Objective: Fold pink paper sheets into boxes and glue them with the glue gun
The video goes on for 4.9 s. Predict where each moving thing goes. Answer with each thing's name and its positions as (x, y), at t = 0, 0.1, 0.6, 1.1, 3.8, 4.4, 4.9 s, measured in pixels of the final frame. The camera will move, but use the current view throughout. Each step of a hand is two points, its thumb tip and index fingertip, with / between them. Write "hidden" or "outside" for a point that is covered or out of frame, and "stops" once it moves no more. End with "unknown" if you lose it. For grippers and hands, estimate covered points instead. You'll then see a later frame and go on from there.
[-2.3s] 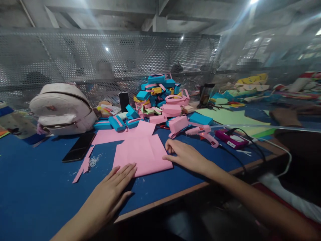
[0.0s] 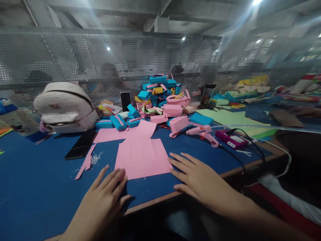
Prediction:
large pink paper sheet: (142, 159) (142, 159) (139, 156) (138, 151) (140, 155) (137, 162) (140, 174)
left hand: (130, 194)/(129, 178) (127, 193)/(127, 183) (120, 191)/(121, 179) (117, 191)/(121, 181) (127, 135)/(121, 143) (127, 141)/(121, 145) (130, 153)/(132, 156)
right hand: (173, 187)/(169, 172) (176, 185)/(172, 172) (170, 156)/(163, 144) (158, 153)/(157, 127) (160, 143)/(156, 137) (159, 130)/(157, 113) (150, 147)/(149, 148)

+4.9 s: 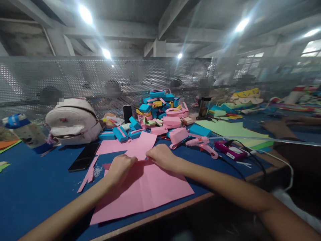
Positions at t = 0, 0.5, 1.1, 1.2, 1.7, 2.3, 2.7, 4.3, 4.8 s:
large pink paper sheet: (142, 187) (142, 187) (141, 174) (141, 174) (140, 177) (139, 177) (134, 151) (135, 159) (135, 162)
left hand: (133, 165)/(134, 168) (121, 193)/(119, 172) (126, 192)/(138, 183) (126, 185)/(139, 175) (122, 212)/(124, 192) (144, 162)/(145, 158) (130, 138)/(126, 139) (126, 143)/(124, 141) (126, 146)/(121, 142)
right hand: (152, 158)/(151, 160) (161, 178)/(155, 158) (161, 184)/(155, 187) (159, 178)/(154, 178) (172, 192)/(165, 179) (170, 176)/(162, 158) (172, 144)/(179, 124) unknown

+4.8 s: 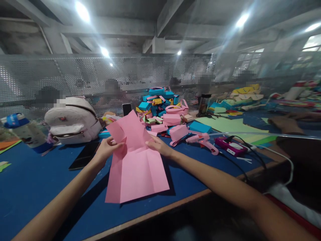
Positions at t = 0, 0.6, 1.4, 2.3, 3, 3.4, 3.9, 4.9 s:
large pink paper sheet: (135, 159) (135, 147) (127, 139) (133, 144) (132, 143) (130, 145) (129, 148) (135, 158)
right hand: (145, 142)/(139, 134) (148, 132)/(142, 127) (130, 151)/(125, 152) (123, 145)/(125, 144) (135, 126)/(133, 128) (146, 142)/(143, 140) (139, 147)/(144, 145) (144, 144)/(148, 147)

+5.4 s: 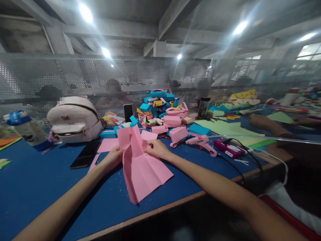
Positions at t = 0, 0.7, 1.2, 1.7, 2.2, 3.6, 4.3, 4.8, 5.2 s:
large pink paper sheet: (140, 163) (140, 161) (141, 165) (142, 170) (139, 177) (131, 186) (128, 171) (123, 185) (135, 181)
left hand: (130, 149)/(133, 145) (129, 148)/(132, 144) (130, 148)/(133, 145) (133, 150)/(135, 149) (132, 147)/(130, 151) (133, 151)/(130, 150) (126, 141)/(124, 143) unknown
right hand: (145, 150)/(148, 151) (144, 148)/(149, 149) (144, 149)/(147, 149) (140, 147)/(139, 148) (134, 151)/(134, 145) (131, 153)/(134, 151) (136, 148)/(138, 150) (136, 154)/(127, 157) (138, 156)/(138, 160)

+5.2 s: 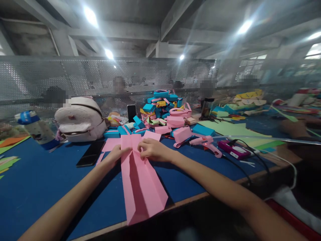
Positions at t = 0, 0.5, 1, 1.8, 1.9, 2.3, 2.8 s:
large pink paper sheet: (140, 179) (145, 163) (145, 164) (145, 167) (144, 167) stops
left hand: (134, 149)/(133, 148) (131, 144)/(129, 145) (132, 143)/(130, 144) (134, 146)/(132, 145) (132, 145)/(130, 145) (131, 144)/(129, 141) (131, 144)/(128, 143)
right hand: (142, 155)/(143, 159) (148, 145)/(142, 146) (147, 149)/(143, 142) (139, 149)/(139, 151) (138, 149)/(137, 148) (137, 152)/(139, 148) (139, 152)/(137, 144)

